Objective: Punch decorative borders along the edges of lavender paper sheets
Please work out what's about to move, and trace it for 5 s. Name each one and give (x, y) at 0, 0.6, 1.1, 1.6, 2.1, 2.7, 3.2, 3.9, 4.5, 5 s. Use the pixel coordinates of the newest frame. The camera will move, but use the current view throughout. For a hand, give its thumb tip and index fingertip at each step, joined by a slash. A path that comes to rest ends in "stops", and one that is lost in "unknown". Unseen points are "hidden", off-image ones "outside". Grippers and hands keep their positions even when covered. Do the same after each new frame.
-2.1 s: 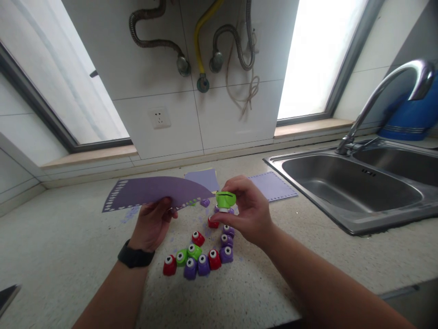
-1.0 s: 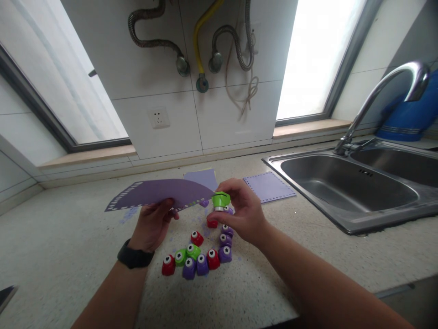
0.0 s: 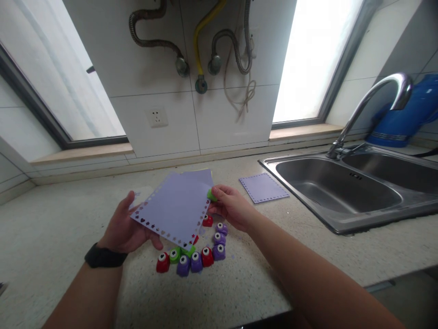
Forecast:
lavender paper sheet with punched border: (174, 209) (177, 235) stops
green craft punch: (212, 195) (206, 206) (203, 205) (202, 207) stops
left hand: (136, 192)/(164, 204) (166, 231)/(174, 227) (166, 229)/(171, 231) stops
right hand: (211, 187)/(211, 195) (203, 197)/(201, 208) (201, 204)/(203, 208) (201, 206)/(203, 211) (200, 209)/(205, 214) stops

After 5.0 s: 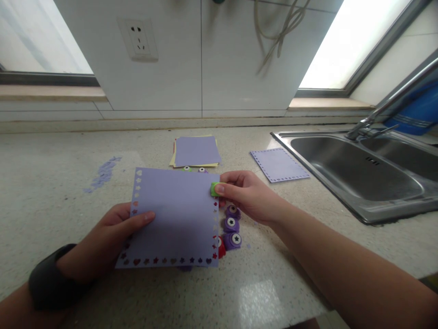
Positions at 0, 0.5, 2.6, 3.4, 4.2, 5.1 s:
lavender paper sheet with punched border: (173, 218) (173, 218) (157, 248) hidden (166, 210) (163, 201)
green craft punch: (215, 189) (215, 189) (245, 236) (238, 223) (225, 177) (223, 196)
left hand: (162, 216)/(165, 216) (162, 217)/(166, 217) (138, 246)/(159, 233) unknown
right hand: (213, 188)/(221, 197) (212, 188)/(220, 197) (227, 274)/(236, 228) (226, 261)/(233, 219) (219, 178)/(219, 180) (218, 198)/(220, 195)

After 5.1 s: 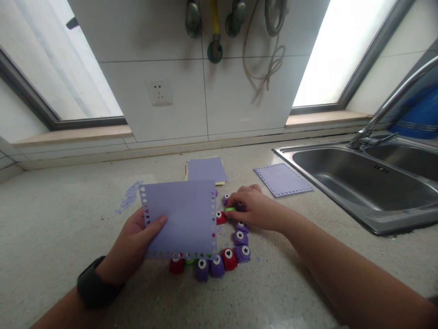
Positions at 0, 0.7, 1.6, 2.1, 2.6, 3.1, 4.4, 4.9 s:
lavender paper sheet with punched border: (181, 218) (192, 248) (189, 199) (184, 198) (154, 186) (154, 185) (162, 187) (164, 186)
green craft punch: (230, 212) (231, 222) stops
purple craft punch: (240, 238) (240, 238) (240, 238) (240, 238) (240, 238) (240, 238) (240, 238) (222, 234)
left hand: (169, 215)/(168, 206) (176, 231)/(179, 220) (176, 224)/(178, 228) (180, 226)/(178, 234) (168, 213)/(167, 210) (167, 213)/(166, 210) (171, 215)/(170, 211) (170, 214)/(169, 212)
right hand: (226, 214)/(228, 211) (223, 208)/(220, 213) (220, 203)/(221, 200) (218, 201)/(217, 195) (230, 195)/(220, 193) (233, 193)/(227, 187) (239, 229)/(227, 203) (226, 246)/(219, 231)

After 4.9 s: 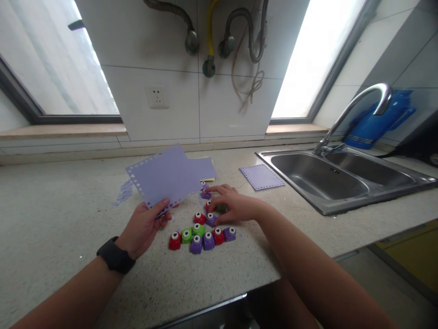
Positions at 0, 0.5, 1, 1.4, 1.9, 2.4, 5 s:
lavender paper sheet with punched border: (165, 177) (164, 178) (165, 174) (164, 174) (173, 181) (185, 196) hidden
purple craft punch: (212, 219) (212, 184) (215, 181) (205, 195) (211, 188) (219, 192) (231, 187)
left hand: (171, 200)/(169, 199) (171, 200)/(169, 200) (178, 196)/(178, 196) (180, 197)/(179, 195) (178, 200)/(181, 194) (172, 201)/(177, 197) unknown
right hand: (216, 226)/(211, 216) (212, 190)/(214, 181) (215, 181)/(214, 175) (204, 207)/(199, 192) (209, 195)/(206, 181) (221, 205)/(213, 190) (229, 205)/(231, 179)

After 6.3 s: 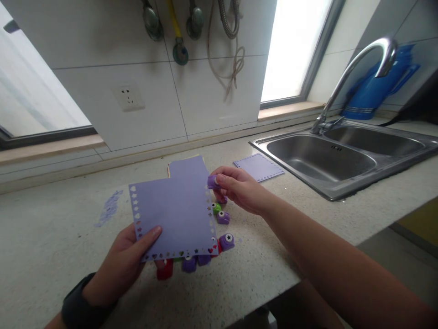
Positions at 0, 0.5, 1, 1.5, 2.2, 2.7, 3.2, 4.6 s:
lavender paper sheet with punched border: (174, 218) (174, 218) (176, 223) (177, 224) (177, 225) stops
purple craft punch: (213, 182) (209, 182) (210, 184) (210, 187) stops
left hand: (161, 228)/(163, 233) (165, 230)/(161, 241) (162, 232)/(163, 241) (165, 230)/(164, 232) (167, 231)/(165, 232) (169, 233)/(169, 232) (170, 232)/(170, 234) (169, 236)/(170, 229)
right hand: (213, 177)/(213, 185) (209, 181)/(209, 184) (209, 182)/(208, 188) (209, 183)/(209, 190) (208, 186)/(210, 193) stops

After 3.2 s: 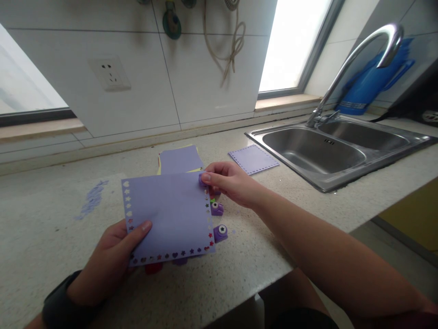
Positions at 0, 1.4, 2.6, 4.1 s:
purple craft punch: (203, 178) (203, 180) (206, 180) (208, 186)
right hand: (201, 177)/(205, 184) (200, 177)/(205, 184) (201, 183)/(207, 181) (200, 200)/(210, 186)

